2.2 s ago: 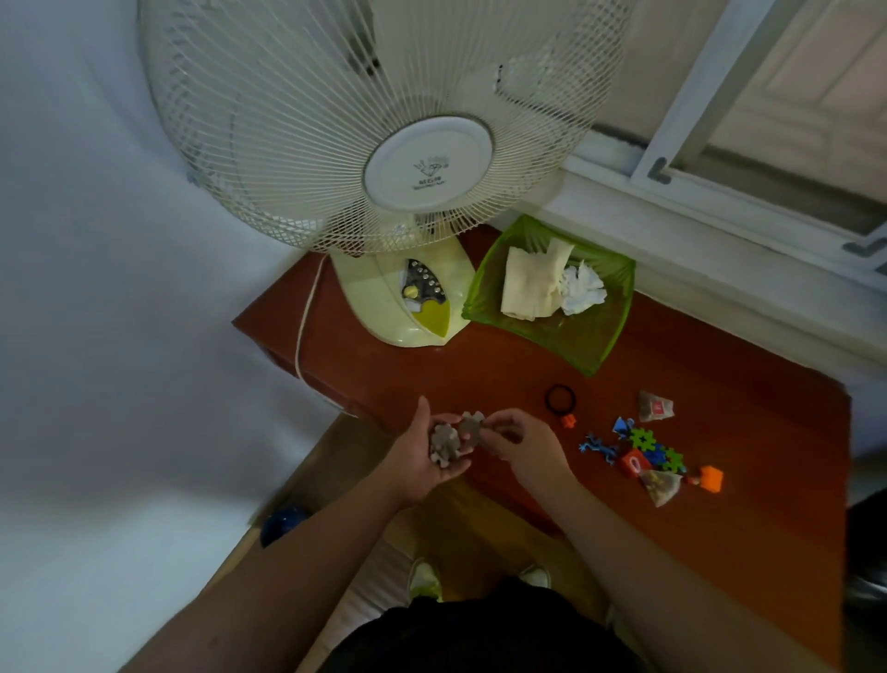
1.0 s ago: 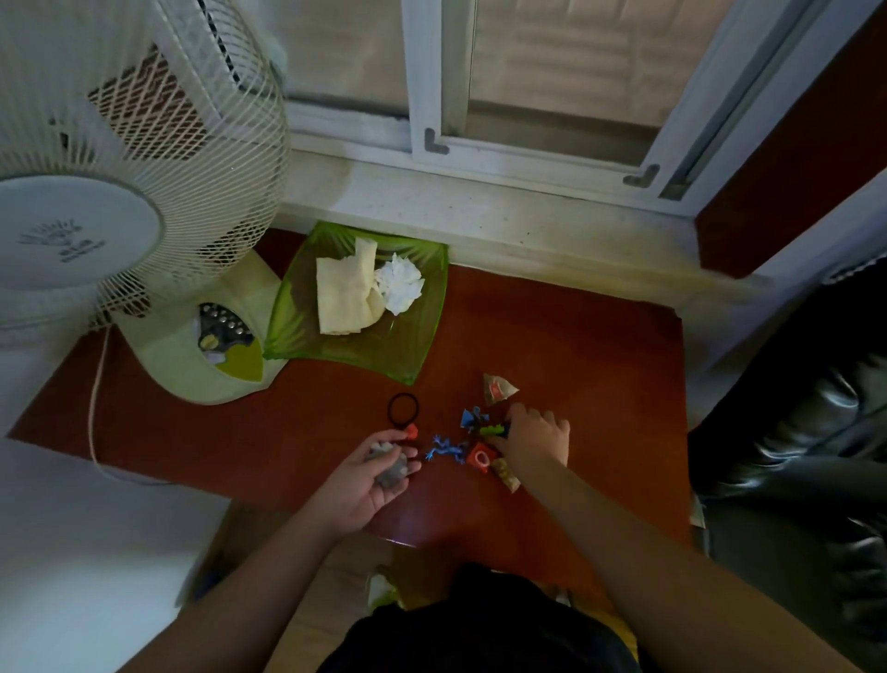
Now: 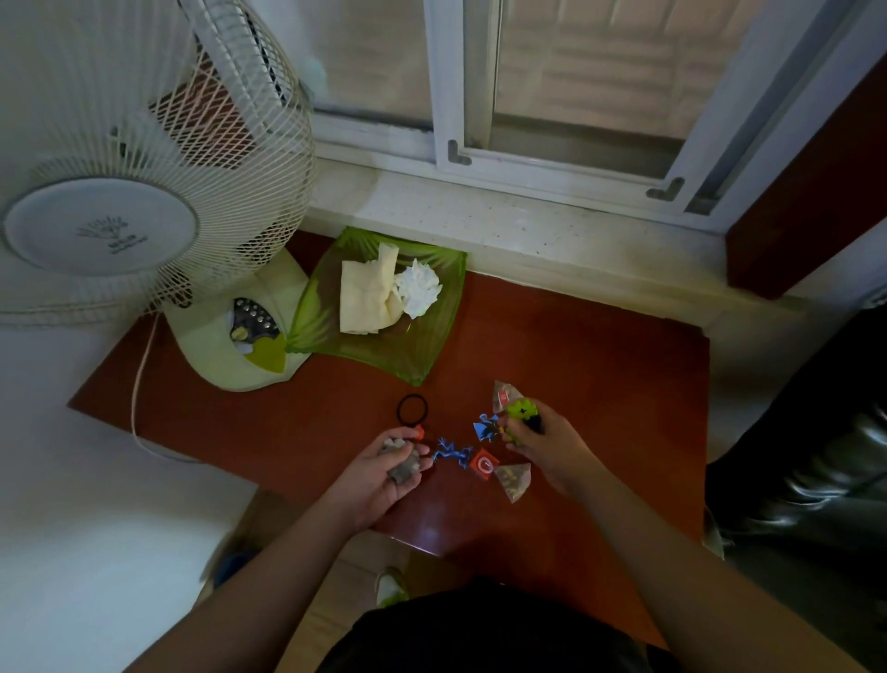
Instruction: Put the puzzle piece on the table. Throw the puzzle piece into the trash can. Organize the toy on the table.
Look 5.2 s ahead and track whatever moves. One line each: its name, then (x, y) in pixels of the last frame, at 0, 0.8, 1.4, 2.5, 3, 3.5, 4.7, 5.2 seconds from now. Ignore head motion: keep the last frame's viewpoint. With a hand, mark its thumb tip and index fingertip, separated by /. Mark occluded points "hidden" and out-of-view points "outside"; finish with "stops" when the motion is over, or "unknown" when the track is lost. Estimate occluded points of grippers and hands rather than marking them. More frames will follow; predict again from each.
gray puzzle pieces: (401, 459) (337, 474) (104, 580) (138, 615) (153, 602) (95, 605) hidden hidden
green and blue puzzle pieces: (524, 413) (452, 417) (243, 476) (161, 561) (181, 562) (116, 545) (462, 510) (550, 489)
left hand: (413, 445)/(421, 434) (333, 461)/(340, 443) (106, 581)/(114, 557) (144, 616)/(137, 620) (128, 624)/(128, 629) (68, 628)/(77, 620) (343, 438)/(353, 447) (423, 435)/(424, 413)
right hand: (508, 423)/(504, 412) (442, 381)/(446, 402) (254, 437)/(253, 458) (177, 536)/(177, 549) (200, 533)/(200, 550) (146, 505)/(140, 526) (477, 465)/(472, 487) (550, 450)/(543, 465)

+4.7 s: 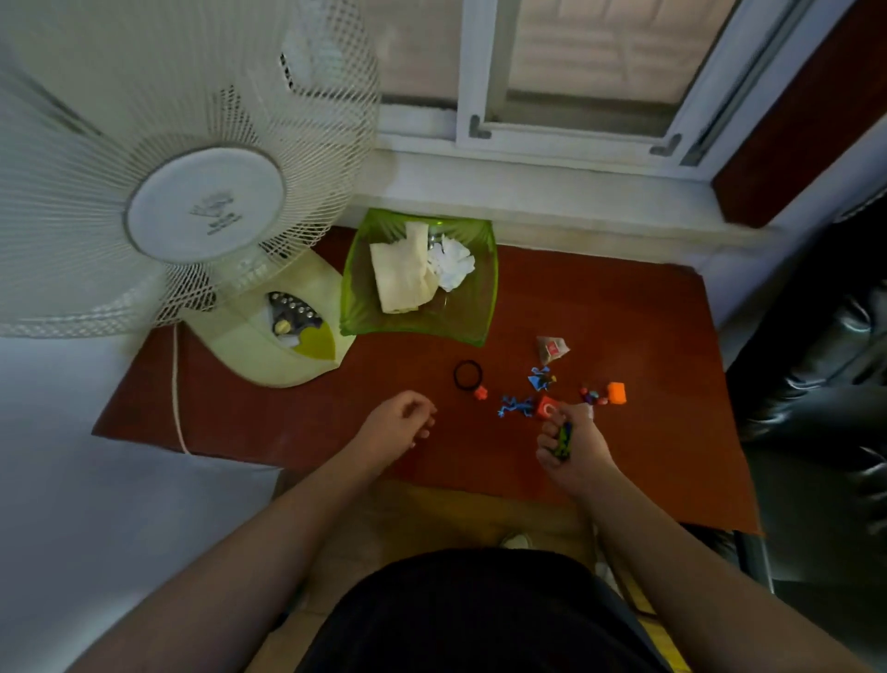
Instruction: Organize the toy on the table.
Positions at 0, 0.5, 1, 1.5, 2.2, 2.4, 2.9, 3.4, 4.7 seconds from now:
green and blue puzzle pieces: (564, 440) (622, 413) (627, 407) (647, 396) (665, 422) (662, 426) (659, 432) (653, 416) (648, 408)
thin blue toy figure: (516, 407) (516, 407) (516, 407) (516, 407) (520, 409) (521, 407) (515, 391) (508, 388) hidden
left hand: (426, 405)/(436, 412) (489, 393)/(483, 375) (494, 375)/(494, 373) (524, 376)/(519, 386) (521, 410)/(513, 398) (522, 406)/(513, 397) (518, 393)/(509, 392) (514, 393)/(520, 371) (485, 379)/(469, 370)
right hand: (555, 406)/(560, 423) (612, 382)/(611, 395) (618, 376)/(617, 387) (637, 364)/(643, 381) (660, 387)/(662, 402) (655, 392)/(657, 407) (647, 393)/(657, 414) (650, 383)/(652, 397) (652, 374)/(628, 376)

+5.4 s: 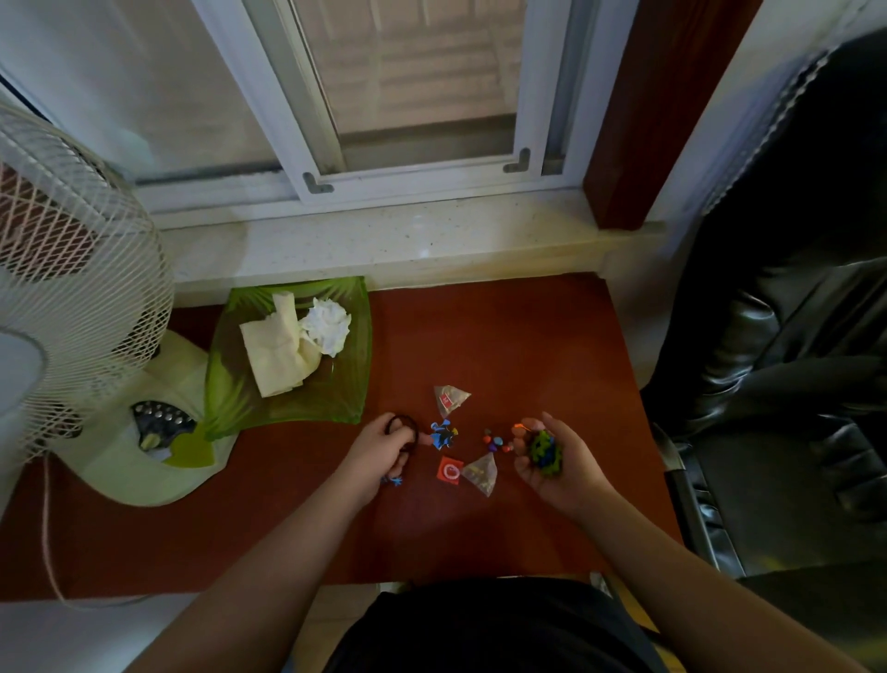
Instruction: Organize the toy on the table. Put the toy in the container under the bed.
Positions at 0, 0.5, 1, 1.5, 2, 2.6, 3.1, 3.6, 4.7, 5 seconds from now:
green and blue puzzle pieces: (545, 451) (572, 458) (606, 479) (630, 501) (636, 518) outside outside outside hidden hidden
thin blue toy figure: (396, 477) (414, 444) hidden hidden hidden hidden outside outside outside outside
black hair tie: (403, 427) (424, 412) (439, 391) (452, 373) hidden hidden outside outside outside outside
pyramid tea bag with red label: (449, 398) (449, 398) (461, 398) (470, 398) (477, 393) (605, 493) outside outside outside outside
left hand: (411, 436)/(412, 434) (418, 375)/(425, 407) (456, 378)/(441, 379) (483, 398)/(451, 377) (488, 395)/(478, 382) (616, 505)/(608, 491) outside outside outside outside
right hand: (537, 415)/(530, 427) (569, 420)/(553, 433) (603, 437)/(587, 449) (628, 459)/(617, 471) (646, 474)/(617, 477) outside/(793, 668) outside unknown

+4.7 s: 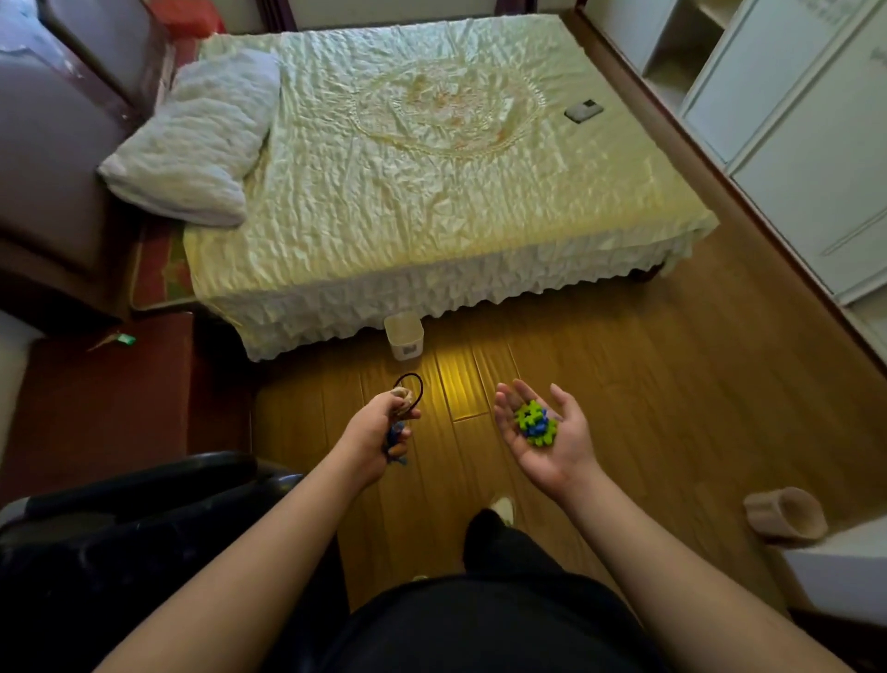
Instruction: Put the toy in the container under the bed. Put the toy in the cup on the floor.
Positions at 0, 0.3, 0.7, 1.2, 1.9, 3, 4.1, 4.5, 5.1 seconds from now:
green and blue puzzle pieces: (536, 423) (529, 337) (506, 260) (465, 224) (467, 270) (525, 222) (827, 414) outside outside
small red-orange toy: hidden hidden hidden hidden hidden hidden hidden (880, 377) outside
thin blue toy figure: (394, 443) (398, 365) (396, 299) hidden hidden (440, 231) (791, 302) outside outside
black hair tie: (407, 390) (406, 324) (397, 268) (399, 296) (402, 317) hidden hidden hidden hidden
pyramid tea bag with red label: (401, 397) (402, 328) (395, 273) (394, 267) (402, 321) hidden hidden hidden hidden
left hand: (401, 402)/(413, 398) (405, 332)/(408, 332) (401, 272)/(400, 274) (399, 264)/(398, 273) (406, 318)/(401, 325) (438, 217)/(443, 221) (803, 290)/(810, 292) outside outside
right hand: (547, 386)/(509, 385) (533, 303)/(506, 308) (500, 233)/(480, 242) (462, 205)/(447, 212) (466, 252)/(459, 269) (528, 206)/(517, 205) (862, 406)/(846, 385) outside outside

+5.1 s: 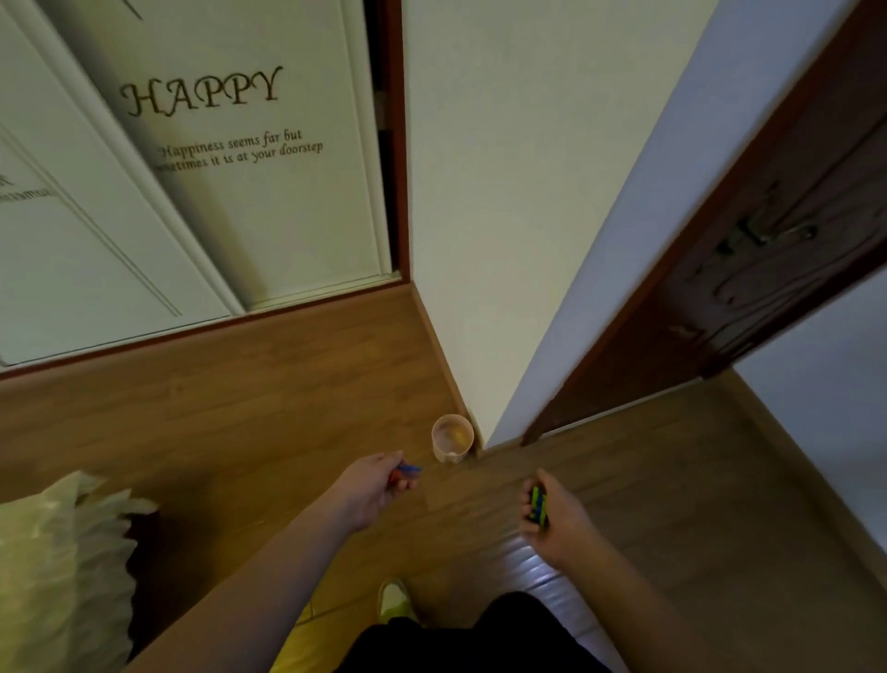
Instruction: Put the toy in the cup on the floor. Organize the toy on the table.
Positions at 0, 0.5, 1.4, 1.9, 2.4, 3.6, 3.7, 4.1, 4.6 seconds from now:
green and blue puzzle pieces: (538, 505) (502, 404) (455, 441) (448, 422) (448, 422) hidden hidden hidden hidden
small red-orange toy: (395, 479) hidden hidden hidden (449, 424) hidden hidden hidden hidden
thin blue toy figure: (407, 470) (409, 396) (405, 441) (421, 449) (449, 415) hidden hidden hidden hidden
left hand: (397, 453)/(409, 466) (404, 379)/(408, 387) (405, 445)/(411, 441) (426, 450)/(427, 448) (451, 426)/(444, 425) (569, 408)/(591, 377) (622, 429)/(646, 398) outside outside
right hand: (533, 474)/(522, 486) (494, 394)/(488, 396) (455, 430)/(457, 436) (468, 429)/(466, 435) (477, 439)/(474, 442) (594, 426)/(618, 406) (649, 450)/(679, 433) outside outside

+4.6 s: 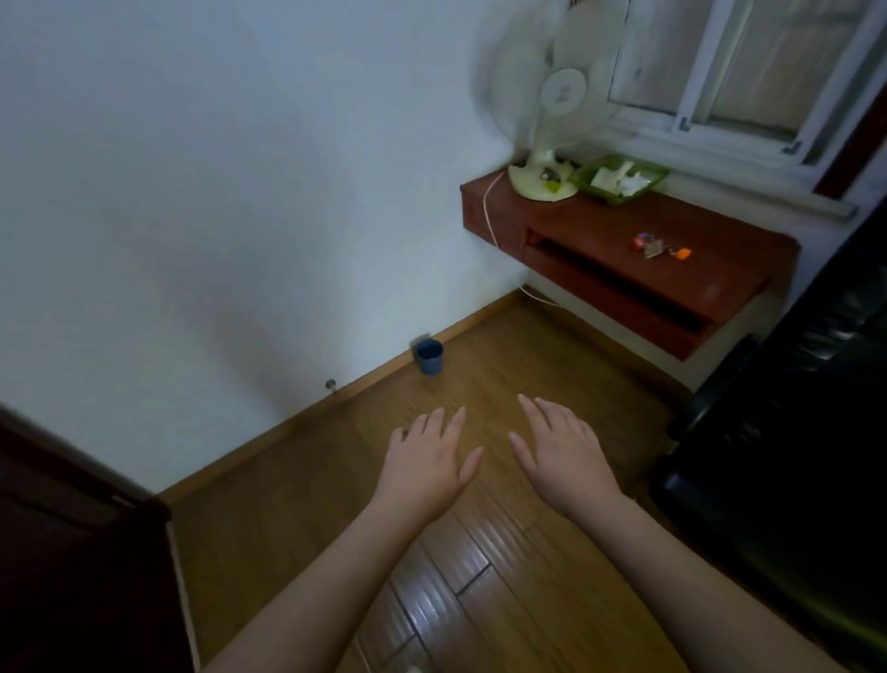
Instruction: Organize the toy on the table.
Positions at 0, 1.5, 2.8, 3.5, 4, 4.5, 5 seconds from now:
beige pyramid tea bag: (654, 248) (654, 248) (654, 248) (654, 248) (650, 248) (671, 247) (682, 259)
red block with white ring mark: (640, 241) (640, 241) (640, 241) (637, 244) (630, 244) (633, 221) hidden
left hand: (481, 443)/(464, 401) (623, 221)/(623, 208) (625, 238)/(634, 234) (633, 245)/(646, 238) (630, 245)/(633, 241) (636, 226)/(641, 221) (647, 233)/(644, 231)
right hand: (510, 428)/(522, 390) (643, 229)/(658, 220) (635, 255)/(639, 250) (666, 228)/(666, 236) (650, 251)/(650, 246) (675, 249)/(672, 240) (680, 256)/(678, 250)

